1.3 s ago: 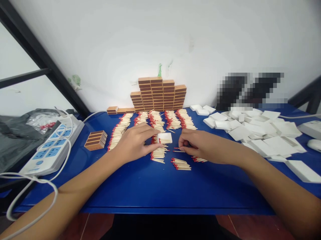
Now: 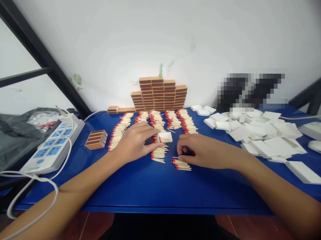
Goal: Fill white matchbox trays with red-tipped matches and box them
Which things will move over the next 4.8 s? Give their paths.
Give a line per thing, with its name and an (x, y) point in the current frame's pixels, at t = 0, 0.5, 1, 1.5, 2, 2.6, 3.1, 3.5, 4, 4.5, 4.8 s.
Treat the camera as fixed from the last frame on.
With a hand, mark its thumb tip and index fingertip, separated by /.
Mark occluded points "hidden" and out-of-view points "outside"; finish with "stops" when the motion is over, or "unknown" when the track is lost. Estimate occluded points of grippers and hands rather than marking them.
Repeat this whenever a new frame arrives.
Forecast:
small bunch of red-tipped matches: hidden hidden hidden hidden hidden (178, 157) (169, 141) hidden hidden hidden hidden
small bunch of red-tipped matches: hidden hidden hidden hidden hidden hidden hidden hidden (178, 163) (177, 160) (173, 148)
right hand: (182, 156)/(184, 157) (181, 157)/(184, 158) (180, 157)/(182, 157) (175, 140)/(178, 142) (177, 147)/(180, 149) (181, 157)/(183, 159) (174, 142)/(178, 146) (174, 142)/(175, 143) (183, 160)/(186, 163) (181, 159)/(185, 161) (177, 148)/(181, 150)

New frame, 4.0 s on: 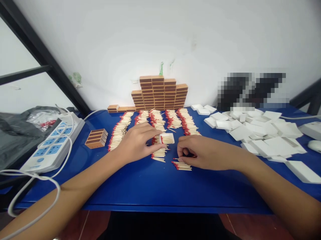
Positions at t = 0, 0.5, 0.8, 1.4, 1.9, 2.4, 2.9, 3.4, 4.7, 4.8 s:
small bunch of red-tipped matches: (178, 162) (178, 159) (174, 147) (170, 141) hidden hidden hidden hidden hidden hidden
small bunch of red-tipped matches: hidden hidden hidden hidden hidden (180, 159) (174, 148) (171, 144) hidden hidden
left hand: (166, 146)/(163, 135) (165, 146)/(163, 135) (166, 147)/(164, 135) (169, 151)/(167, 137) (167, 147)/(164, 135) (167, 148)/(165, 136) (168, 149)/(166, 137) (171, 154)/(169, 140) (167, 149)/(166, 137) (169, 151)/(167, 138)
right hand: (183, 160)/(187, 162) (182, 159)/(185, 160) (178, 147)/(181, 149) (172, 141)/(174, 142) (178, 155)/(182, 154) (182, 161)/(189, 161) (179, 147)/(184, 151) (172, 145)/(175, 148) (178, 153)/(182, 155) (175, 145)/(177, 146)

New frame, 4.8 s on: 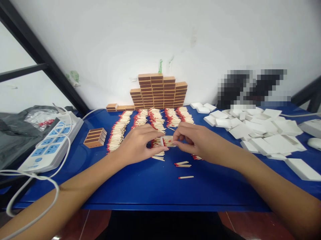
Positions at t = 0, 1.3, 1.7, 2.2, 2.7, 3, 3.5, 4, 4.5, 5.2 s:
white matchbox tray: (169, 141) (170, 142) (170, 142) (169, 141) (169, 141) (169, 141) (171, 143) (169, 139) (163, 129) (162, 126)
small bunch of red-tipped matches: hidden (184, 175) (184, 175) (184, 175) (180, 169) (180, 167) (172, 140) hidden hidden hidden
red-tipped match: (186, 177) (186, 177) (186, 177) (186, 177) (186, 177) (186, 177) (186, 177) (186, 177) (178, 148) hidden
left hand: (168, 150)/(166, 137) (169, 150)/(167, 136) (168, 150)/(166, 137) (168, 149)/(165, 137) (168, 149)/(165, 136) (167, 149)/(165, 136) (169, 151)/(168, 137) (167, 148)/(164, 135) (164, 138)/(159, 127) (162, 133)/(156, 124)
right hand: (174, 143)/(176, 145) (177, 142)/(181, 144) (177, 142)/(178, 144) (184, 169)/(190, 169) (184, 171)/(188, 170) (185, 168)/(189, 168) (175, 140)/(175, 142) (183, 168)/(184, 163) (179, 148)/(183, 151) (173, 129)/(175, 131)

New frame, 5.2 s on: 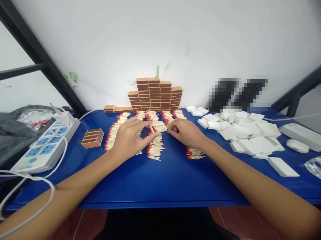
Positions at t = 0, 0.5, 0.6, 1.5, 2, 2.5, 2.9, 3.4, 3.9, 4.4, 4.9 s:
white matchbox tray: (159, 127) (160, 133) (162, 134) (163, 138) (165, 138) (164, 137) (165, 138) (163, 138) (164, 138) (164, 137) (158, 128)
left hand: (159, 134)/(153, 125) (161, 140)/(156, 130) (162, 142)/(158, 132) (164, 144)/(161, 134) (163, 144)/(160, 133) (163, 144)/(160, 133) (163, 145)/(160, 134) (163, 144)/(159, 134) (164, 145)/(161, 134) (163, 144)/(160, 133) (159, 133)/(153, 125)
right hand: (169, 131)/(171, 133) (171, 131)/(173, 133) (168, 134)/(170, 136) (165, 137)/(168, 139) (173, 125)/(173, 127) (174, 126)/(173, 127) (172, 127)/(174, 129) (174, 131)/(175, 133) (164, 138)/(166, 139) (169, 132)/(169, 133) (171, 132)/(172, 135)

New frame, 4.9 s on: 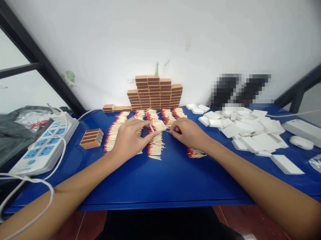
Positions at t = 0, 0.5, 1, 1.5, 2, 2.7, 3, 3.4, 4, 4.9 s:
white matchbox tray: (158, 127) (157, 126) (163, 134) (161, 131) (159, 129) (157, 126) (156, 128) (161, 133) (156, 127) (156, 130)
left hand: (159, 133)/(153, 124) (158, 133)/(153, 124) (163, 141)/(159, 130) (160, 137)/(156, 128) (160, 135)/(155, 126) (158, 133)/(153, 124) (158, 134)/(152, 126) (162, 140)/(157, 130) (158, 134)/(152, 126) (159, 136)/(152, 127)
right hand: (171, 131)/(172, 134) (171, 128)/(172, 131) (169, 130)/(170, 133) (175, 124)/(176, 127) (174, 125)/(176, 129) (169, 129)/(171, 131) (173, 125)/(175, 127) (163, 133)/(165, 135) (171, 129)/(172, 130) (174, 129)/(176, 132)

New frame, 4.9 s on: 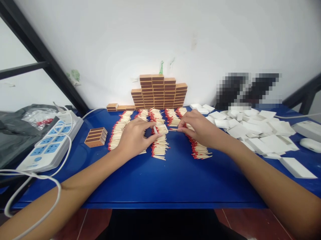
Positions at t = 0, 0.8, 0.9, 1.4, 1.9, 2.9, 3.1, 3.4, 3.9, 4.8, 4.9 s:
white matchbox tray: (161, 129) (169, 135) (169, 135) (164, 128) (161, 124) (163, 126) (158, 122) (160, 124) (160, 124) (166, 132) (168, 133)
left hand: (164, 135)/(157, 126) (169, 143)/(166, 131) (168, 143)/(165, 131) (165, 136)/(159, 126) (160, 129)/(156, 122) (163, 132)/(158, 125) (159, 127)/(154, 121) (159, 130)/(155, 123) (160, 130)/(156, 123) (166, 139)/(163, 129) (167, 140)/(164, 130)
right hand: (178, 128)/(181, 131) (172, 133)/(174, 135) (172, 133)/(174, 135) (175, 126)/(179, 128) (174, 132)/(176, 132) (176, 124)/(176, 127) (176, 127)/(175, 128) (175, 127)/(175, 128) (176, 127)/(177, 129) (172, 126)/(172, 129) (171, 128)/(170, 132)

